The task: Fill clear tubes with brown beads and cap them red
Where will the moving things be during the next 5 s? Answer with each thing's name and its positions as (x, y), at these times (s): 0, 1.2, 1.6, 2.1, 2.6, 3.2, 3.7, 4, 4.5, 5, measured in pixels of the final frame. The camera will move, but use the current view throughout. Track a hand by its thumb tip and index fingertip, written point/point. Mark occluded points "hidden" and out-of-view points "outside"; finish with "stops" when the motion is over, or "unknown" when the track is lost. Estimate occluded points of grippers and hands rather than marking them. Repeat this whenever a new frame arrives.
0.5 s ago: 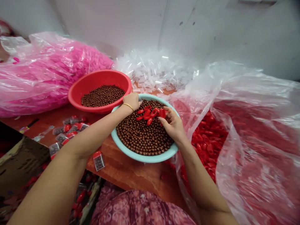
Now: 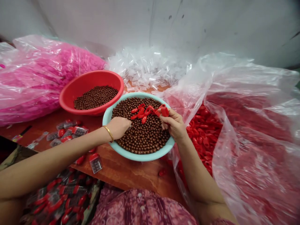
clear plastic tube: (128, 126) (139, 123) (141, 126) (139, 123) (139, 124) (138, 127) (141, 130) (136, 130) (134, 131) (134, 139)
red plastic cap: (165, 112) (157, 112) (147, 118) (142, 118) (143, 119) (141, 124) (147, 128) (139, 128) (137, 128) (138, 137)
left hand: (126, 127)/(126, 129) (145, 130)/(145, 122) (144, 135)/(146, 129) (144, 130)/(147, 121) (144, 130)/(145, 124) (142, 133)/(141, 130) (147, 136)/(143, 133) (141, 135)/(140, 131) (145, 143)/(135, 138) (145, 151)/(136, 148)
right hand: (160, 117)/(158, 111) (153, 115)/(151, 113) (142, 123)/(141, 123) (146, 121)/(138, 114) (145, 125)/(139, 116) (142, 131)/(136, 121) (155, 97)/(135, 99) (129, 103)/(124, 102) (135, 94)/(125, 109) (124, 123)/(122, 125)

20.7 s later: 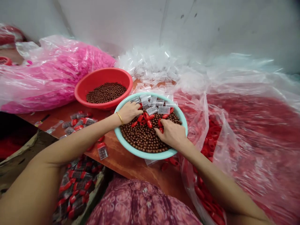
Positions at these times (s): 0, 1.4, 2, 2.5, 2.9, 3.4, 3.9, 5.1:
clear plastic tube: (140, 109) (156, 121) (153, 121) (154, 121) (155, 125) (155, 122) (154, 123) (152, 125)
red plastic cap: (161, 125) (169, 114) (166, 115) (165, 116) (167, 116) (161, 118) (163, 119) (157, 123)
left hand: (139, 112)/(140, 113) (163, 128)/(160, 123) (159, 124)/(156, 123) (158, 125)/(156, 124) (160, 130)/(158, 126) stops
right hand: (156, 127)/(161, 126) (170, 116)/(166, 114) (167, 117)/(164, 114) (166, 117)/(162, 116) (166, 119)/(164, 114) (168, 121)/(160, 114) (159, 124)/(157, 119) (161, 128)/(153, 118)

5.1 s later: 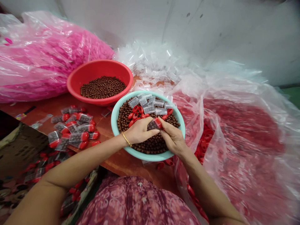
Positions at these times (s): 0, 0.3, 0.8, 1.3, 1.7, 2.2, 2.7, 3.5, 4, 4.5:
clear plastic tube: (153, 126) (153, 130) (156, 137) hidden hidden hidden hidden hidden hidden hidden
red plastic cap: (158, 123) (159, 128) (163, 136) hidden hidden hidden hidden hidden hidden hidden
clear plastic tube: hidden hidden hidden (161, 109) (164, 109) (150, 119) (151, 122) (153, 120) (155, 117) (156, 114)
red plastic cap: hidden hidden hidden (168, 113) (168, 112) (161, 116) (161, 119) (162, 114) (167, 111) (172, 110)
left hand: (160, 130)/(156, 127) (158, 138)/(155, 136) (157, 141)/(156, 139) (112, 113)/(107, 108) (161, 114)/(163, 110) (149, 122)/(147, 123) (156, 125)/(147, 119) (152, 124)/(152, 123) (160, 123)/(160, 115) (162, 124)/(160, 118)
right hand: (162, 129)/(154, 118) (178, 110)/(159, 110) (171, 106)/(148, 109) (162, 114)/(167, 109) (169, 115)/(168, 108) (167, 114)/(162, 111) (166, 114)/(160, 113) (160, 118)/(159, 113) (167, 110)/(163, 109) (162, 116)/(162, 110)

